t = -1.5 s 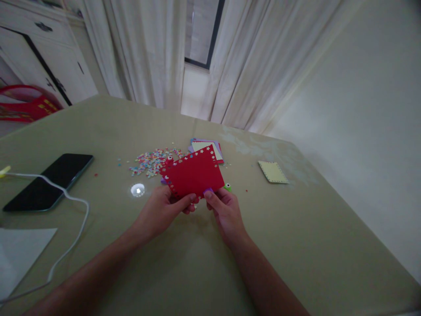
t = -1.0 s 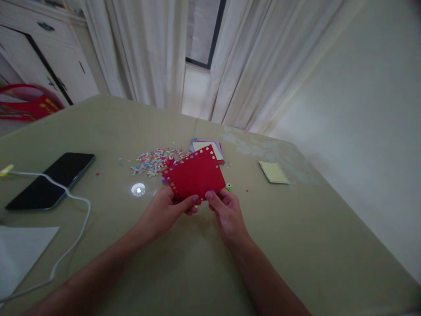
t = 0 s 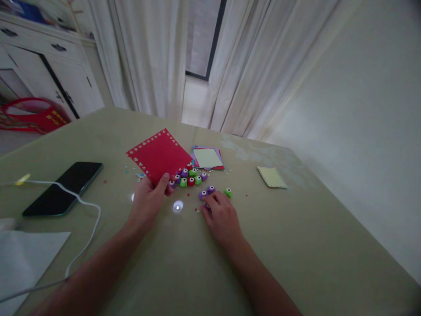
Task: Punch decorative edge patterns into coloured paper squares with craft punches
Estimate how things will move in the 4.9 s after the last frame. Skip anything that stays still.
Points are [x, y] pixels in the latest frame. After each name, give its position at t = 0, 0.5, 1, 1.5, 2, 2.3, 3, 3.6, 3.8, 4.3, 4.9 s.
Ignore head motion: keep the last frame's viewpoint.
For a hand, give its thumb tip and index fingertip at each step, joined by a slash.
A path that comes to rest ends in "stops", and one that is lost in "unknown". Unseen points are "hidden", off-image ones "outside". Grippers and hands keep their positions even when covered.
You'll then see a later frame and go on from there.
red paper square: [160, 157] [151, 152] [168, 162] [183, 172] [185, 173] [185, 174] [185, 174] [185, 174] [188, 176] [193, 181] [195, 181]
purple craft punch: [172, 183] [172, 182] [189, 222] [210, 199] [214, 201] [214, 204] [210, 199] stops
left hand: [171, 173]/[172, 180] [162, 171]/[165, 187] unknown
right hand: [205, 206]/[201, 201] [172, 200]/[171, 183] [187, 225]/[187, 219] [213, 194]/[207, 192] [216, 190]/[211, 195] [216, 189]/[206, 200] [202, 205]/[206, 193] [202, 206]/[208, 196] [204, 204]/[208, 195] [212, 197]/[210, 194] [211, 198]/[209, 198]

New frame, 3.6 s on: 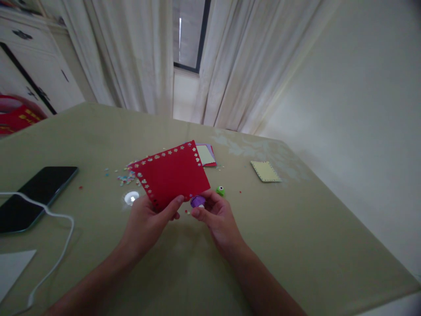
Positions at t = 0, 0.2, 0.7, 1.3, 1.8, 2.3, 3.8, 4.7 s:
red paper square: [171, 175] [174, 177] [180, 182] [182, 182] [185, 185] [185, 185] [139, 153] [166, 169]
green craft punch: hidden hidden hidden hidden hidden hidden [165, 187] [210, 200]
left hand: [184, 197]/[180, 203] [186, 199]/[181, 207] [188, 202]/[183, 212] [189, 204]/[184, 212] [190, 204]/[187, 212] [192, 205]/[190, 210] [150, 169]/[150, 173] [175, 190]/[175, 209]
right hand: [190, 210]/[197, 198] [191, 208]/[197, 197] [200, 199]/[199, 195] [199, 200]/[198, 199] [200, 199]/[200, 200] [199, 198]/[200, 200] [169, 193]/[170, 183] [205, 203]/[211, 197]

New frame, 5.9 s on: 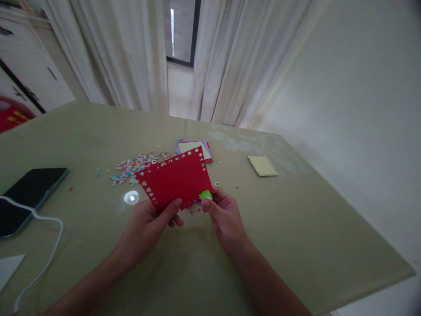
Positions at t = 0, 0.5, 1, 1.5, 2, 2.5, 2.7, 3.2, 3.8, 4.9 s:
red paper square: [176, 180] [178, 181] [180, 181] [171, 175] [152, 161] [137, 157] [134, 155] [152, 164] [163, 173] [171, 179]
green craft punch: [205, 196] [206, 196] [205, 198] [205, 194] [234, 182] [228, 185] stops
red craft punch: hidden hidden hidden hidden hidden [171, 181] [171, 181] [174, 224] [207, 196] [213, 194]
left hand: [182, 201]/[180, 216] [184, 201]/[182, 218] [185, 201]/[183, 219] [178, 194]/[177, 204] [164, 181]/[163, 191] [153, 173]/[160, 182] [148, 172]/[161, 182] [156, 180]/[156, 207] [168, 189]/[166, 210] [172, 195]/[171, 218]
right hand: [200, 201]/[201, 191] [202, 198]/[202, 193] [200, 199]/[202, 193] [202, 196]/[204, 189] [226, 178]/[225, 177] [201, 177]/[200, 169] [173, 186]/[173, 176] [177, 226]/[178, 225] [198, 205]/[204, 188] [204, 199]/[211, 192]

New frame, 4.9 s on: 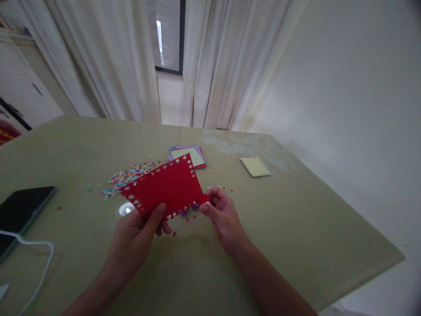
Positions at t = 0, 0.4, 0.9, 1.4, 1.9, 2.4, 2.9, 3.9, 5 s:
red paper square: [164, 189] [170, 191] [170, 190] [169, 189] [171, 190] [172, 190] [172, 191] [164, 180] [142, 174]
red craft punch: [204, 200] [203, 200] [203, 201] [203, 201] [203, 201] [202, 201] [203, 202] [232, 182] [229, 188]
left hand: [165, 205]/[166, 228] [168, 207]/[169, 228] [168, 207]/[168, 228] [168, 206]/[168, 227] [171, 205]/[170, 226] [171, 205]/[170, 226] [172, 206]/[171, 228] [170, 201]/[163, 199] [151, 187]/[144, 187]
right hand: [198, 206]/[205, 198] [198, 206]/[199, 196] [198, 205]/[199, 199] [198, 206]/[198, 200] [198, 206]/[199, 201] [198, 206]/[199, 200] [198, 205]/[199, 200] [227, 181]/[231, 175] [186, 215]/[180, 210]

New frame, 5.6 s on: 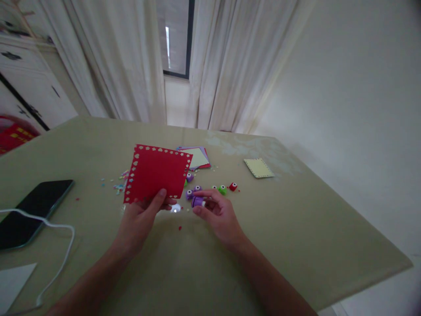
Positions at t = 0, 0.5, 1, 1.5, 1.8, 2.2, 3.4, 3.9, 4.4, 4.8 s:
red paper square: [158, 174] [171, 178] [176, 180] [181, 181] [182, 181] [184, 183] [160, 173] [163, 176] [170, 182] [173, 181]
purple craft punch: [198, 203] [202, 204] [200, 206] [194, 209] [194, 210] [196, 210] [191, 223] stops
left hand: [170, 188]/[170, 196] [183, 199]/[182, 206] [186, 202]/[186, 212] [186, 203]/[185, 210] [187, 205]/[188, 210] [187, 207]/[187, 212] [173, 193]/[174, 204] [176, 195]/[175, 205] [184, 200]/[183, 205] [184, 200]/[183, 206]
right hand: [192, 208]/[195, 195] [190, 216]/[202, 199] [188, 217]/[197, 202] [188, 214]/[194, 208] [188, 214]/[189, 208] [188, 216]/[188, 208] [194, 209]/[193, 201] [198, 207]/[199, 200] [200, 199]/[198, 194] [196, 206]/[195, 194]

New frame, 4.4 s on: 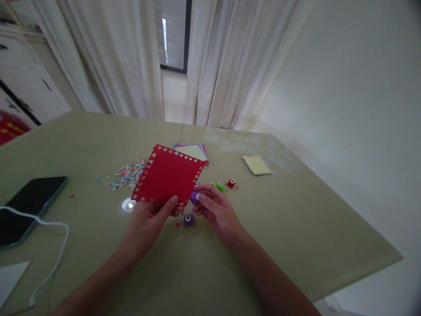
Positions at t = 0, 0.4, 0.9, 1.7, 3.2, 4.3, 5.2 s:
red paper square: [168, 178] [170, 178] [178, 182] [178, 180] [167, 172] [171, 176] [177, 182]
purple craft punch: [195, 197] [193, 199] [197, 200] [195, 202] [199, 208] hidden hidden
red craft punch: hidden hidden hidden hidden [210, 193] [198, 201] [200, 199]
left hand: [182, 197]/[181, 202] [182, 197]/[181, 203] [183, 202]/[183, 207] [186, 203]/[187, 207] [178, 194]/[178, 197] [183, 198]/[183, 203] [187, 205]/[188, 212]
right hand: [198, 195]/[196, 191] [194, 202]/[193, 191] [193, 206]/[196, 195] [192, 205]/[193, 200] [213, 189]/[209, 181] [193, 205]/[196, 190] [191, 207]/[199, 193]

